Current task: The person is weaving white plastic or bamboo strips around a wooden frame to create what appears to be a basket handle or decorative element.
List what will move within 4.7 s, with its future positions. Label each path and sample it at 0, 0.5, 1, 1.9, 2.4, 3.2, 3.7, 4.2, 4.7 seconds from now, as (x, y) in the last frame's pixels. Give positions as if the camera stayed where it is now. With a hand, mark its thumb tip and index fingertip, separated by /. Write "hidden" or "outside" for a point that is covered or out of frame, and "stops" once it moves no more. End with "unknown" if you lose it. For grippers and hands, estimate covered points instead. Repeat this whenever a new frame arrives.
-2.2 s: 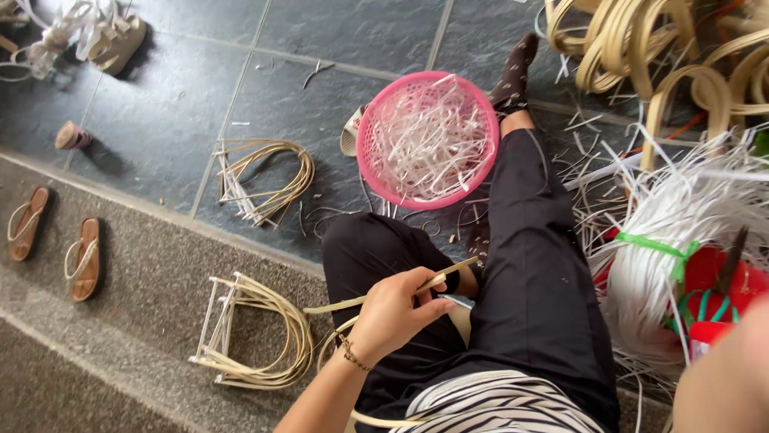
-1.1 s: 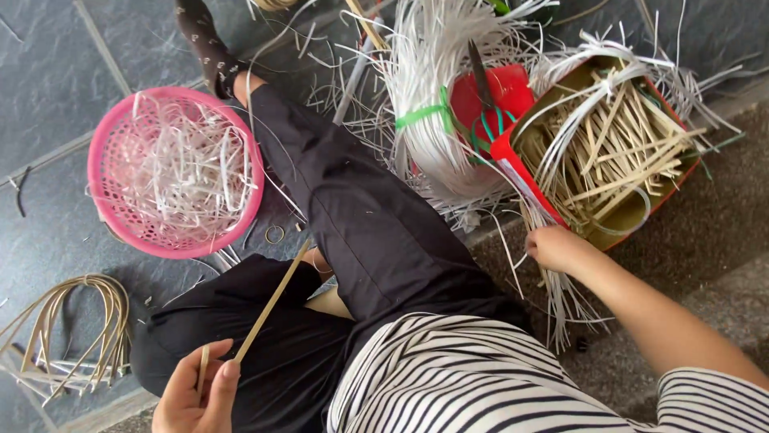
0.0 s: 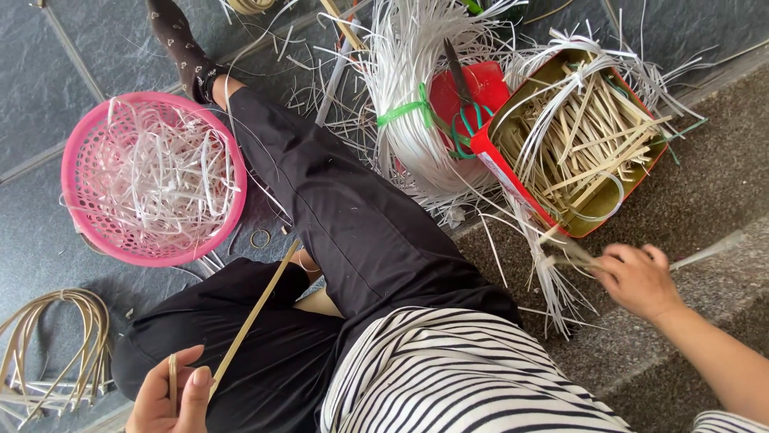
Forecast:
long curved bamboo strip: (173, 382) (169, 385) (182, 371) outside outside outside outside outside outside
short bamboo stick with bent ends: hidden hidden (539, 135) (236, 271) (197, 356) (324, 304) (324, 320) (311, 375) (310, 368)
left hand: (206, 368)/(194, 354) (201, 372)/(190, 358) (213, 359)/(203, 347) (265, 380)/(238, 394) (216, 397)/(155, 378) outside outside outside outside
right hand: (594, 276)/(597, 273) (565, 161)/(588, 123) (536, 155)/(547, 155) (238, 269)/(233, 286) (287, 349)/(228, 336) (325, 318)/(335, 329) (325, 339)/(334, 348) (311, 391)/(328, 385) (308, 384)/(326, 381)

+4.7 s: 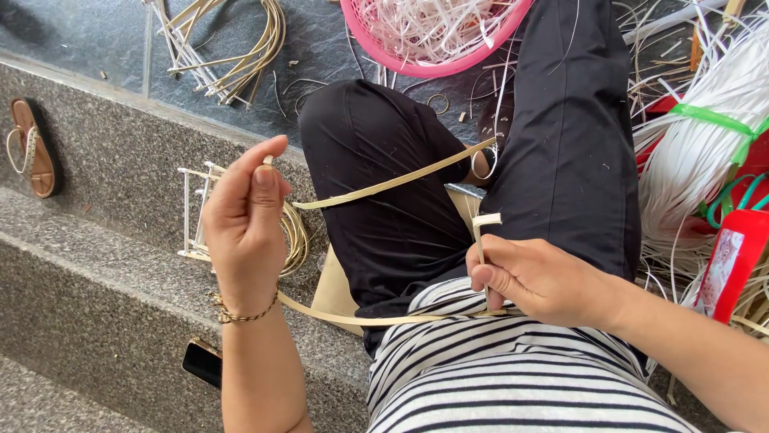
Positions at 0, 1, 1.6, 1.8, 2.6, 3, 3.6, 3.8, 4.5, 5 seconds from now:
long curved bamboo strip: (294, 307) (309, 276) (309, 261) (306, 260) (299, 278) (300, 290) (306, 291) stops
short bamboo stick with bent ends: (483, 259) (475, 259) (468, 253) (462, 247) (475, 268) (480, 281) (489, 283) (492, 285) (499, 294) (502, 294)
long white plastic strip: (501, 90) (501, 90) (501, 90) (510, 54) (484, 46) (495, 74) (475, 119) (519, 105) (504, 110) (499, 111)
left hand: (271, 168)/(279, 143) (471, 226)/(466, 209) (456, 204)/(449, 194) (452, 207)/(442, 197) (469, 214)/(463, 206) (476, 223)/(465, 216) (477, 215)/(469, 205) (486, 228)/(477, 213) (503, 248)/(500, 226) (513, 252)/(504, 229)
right hand: (478, 269)/(481, 279) (468, 264)/(474, 278) (476, 152)/(470, 171) (472, 123)/(474, 135) (495, 187)/(487, 179) (699, 94)/(695, 93) (591, 173)/(571, 166) (560, 190)/(550, 180) (526, 245)/(529, 237) (522, 246)/(521, 233)

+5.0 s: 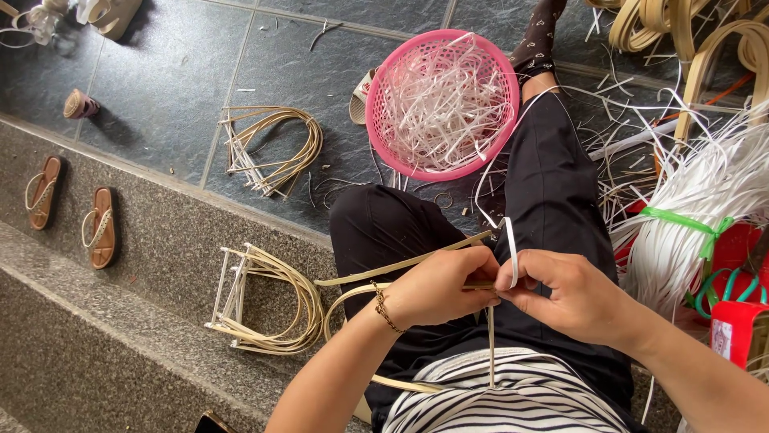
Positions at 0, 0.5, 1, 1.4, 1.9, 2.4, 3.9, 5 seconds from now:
long curved bamboo strip: (327, 327) (328, 326) (329, 328) (329, 327) (330, 327) (329, 331) (345, 376) (321, 348)
long white plastic strip: (479, 190) (478, 189) (480, 205) (484, 203) (486, 202) (519, 168) (502, 185) (557, 181)
left hand: (499, 303)/(492, 283) (498, 293)/(494, 279) (490, 287)/(492, 272) (486, 280)/(485, 271) (484, 284)/(487, 274) (503, 297)/(496, 285) (479, 288)/(485, 280) (487, 312)/(488, 295)
right hand: (507, 298)/(506, 287) (508, 298)/(505, 285) (493, 257)/(497, 271) (511, 286)/(505, 272) (500, 282)/(486, 251) (507, 268)/(516, 264) (498, 325)/(493, 312) (491, 278)/(505, 285)

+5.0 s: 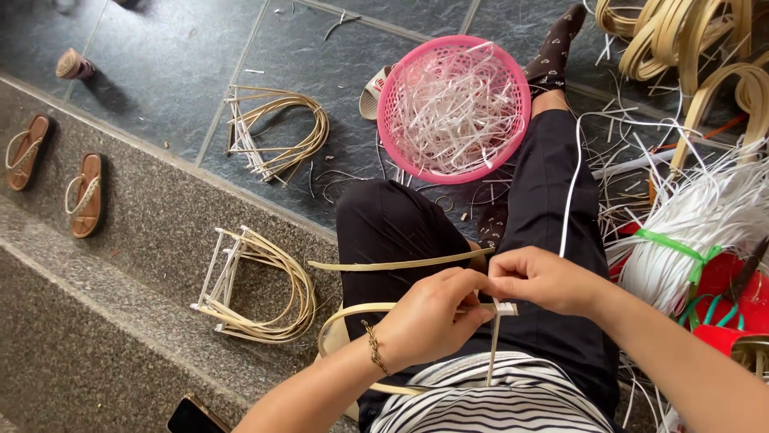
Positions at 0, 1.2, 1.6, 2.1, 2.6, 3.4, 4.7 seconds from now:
long curved bamboo strip: (321, 342) (324, 324) (316, 342) (322, 333) (329, 329) (338, 378) (398, 348)
short bamboo stick with bent ends: (494, 344) (474, 331) (482, 339) (486, 342) (489, 339) (500, 314) (510, 332)
long white plastic strip: (572, 192) (622, 274) (546, 207) (536, 213) (604, 306) (568, 203) (608, 263)
left hand: (489, 316)/(491, 300) (469, 288)/(462, 282) (485, 296)/(466, 285) (472, 297)/(474, 282) (475, 304)/(481, 293) (456, 266)/(456, 274) (430, 290)/(430, 281)

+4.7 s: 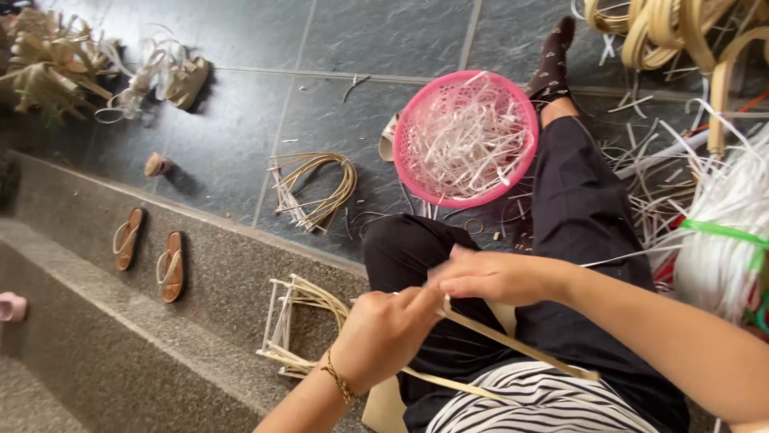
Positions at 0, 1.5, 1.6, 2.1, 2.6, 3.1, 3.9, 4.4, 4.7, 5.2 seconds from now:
long curved bamboo strip: (408, 370) (358, 389) (356, 380) (349, 380) (352, 383) (356, 377) (349, 384) (406, 405) (351, 392) (348, 393)
short bamboo stick with bent ends: (517, 344) (520, 338) (521, 346) (494, 292) (504, 332) (511, 306) (483, 306) (509, 381) (508, 331) (514, 347)
long white plastic strip: (607, 261) (609, 320) (605, 291) (615, 261) (565, 184) (606, 303) (583, 287) (595, 264) (442, 342) (444, 332)
left hand: (434, 311)/(432, 303) (437, 316)/(422, 313) (439, 329)/(428, 324) (435, 307)/(418, 307) (439, 319)/(437, 313) (435, 293)/(420, 298) (425, 305)/(406, 304) (439, 357)/(426, 351) (428, 320)/(426, 314) (435, 334)/(432, 324)
right hand: (456, 288)/(437, 287) (448, 367)/(447, 383) (443, 315)/(438, 324) (499, 349)/(500, 358) (492, 268)/(473, 248) (459, 371)/(462, 386) (471, 344)/(452, 332) (451, 324)/(470, 344) (452, 361)/(447, 377) (454, 341)/(446, 347)

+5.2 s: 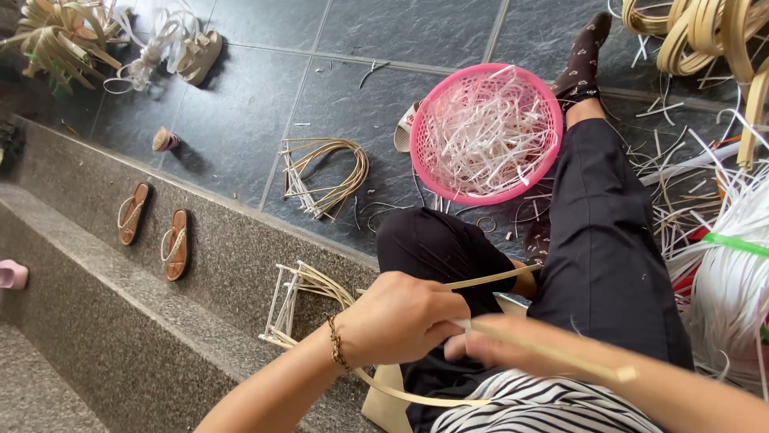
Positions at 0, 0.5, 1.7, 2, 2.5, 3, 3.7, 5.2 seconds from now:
long curved bamboo strip: (367, 378) (365, 383) (367, 394) (373, 397) (373, 399) (366, 400) (378, 399) (382, 398)
short bamboo stick with bent ends: (541, 349) (538, 361) (492, 314) (521, 348) (508, 322) (497, 309) (510, 325) (531, 334)
long white plastic strip: (466, 327) (464, 334) (474, 326) (483, 279) (486, 291) (479, 331) (494, 312) (660, 337)
left hand: (459, 328)/(456, 317) (459, 335)/(457, 326) (458, 326)/(441, 324) (466, 344)/(449, 336) (465, 328)/(444, 326) (445, 305)/(432, 311) (470, 327)/(448, 332) (472, 325)/(459, 324)
right hand: (475, 337)/(465, 342) (470, 327)/(466, 332) (498, 334)/(486, 336) (495, 293)/(493, 305) (502, 296)/(502, 300) (513, 332)/(499, 334) (506, 317)/(513, 330) (505, 381)/(488, 380)

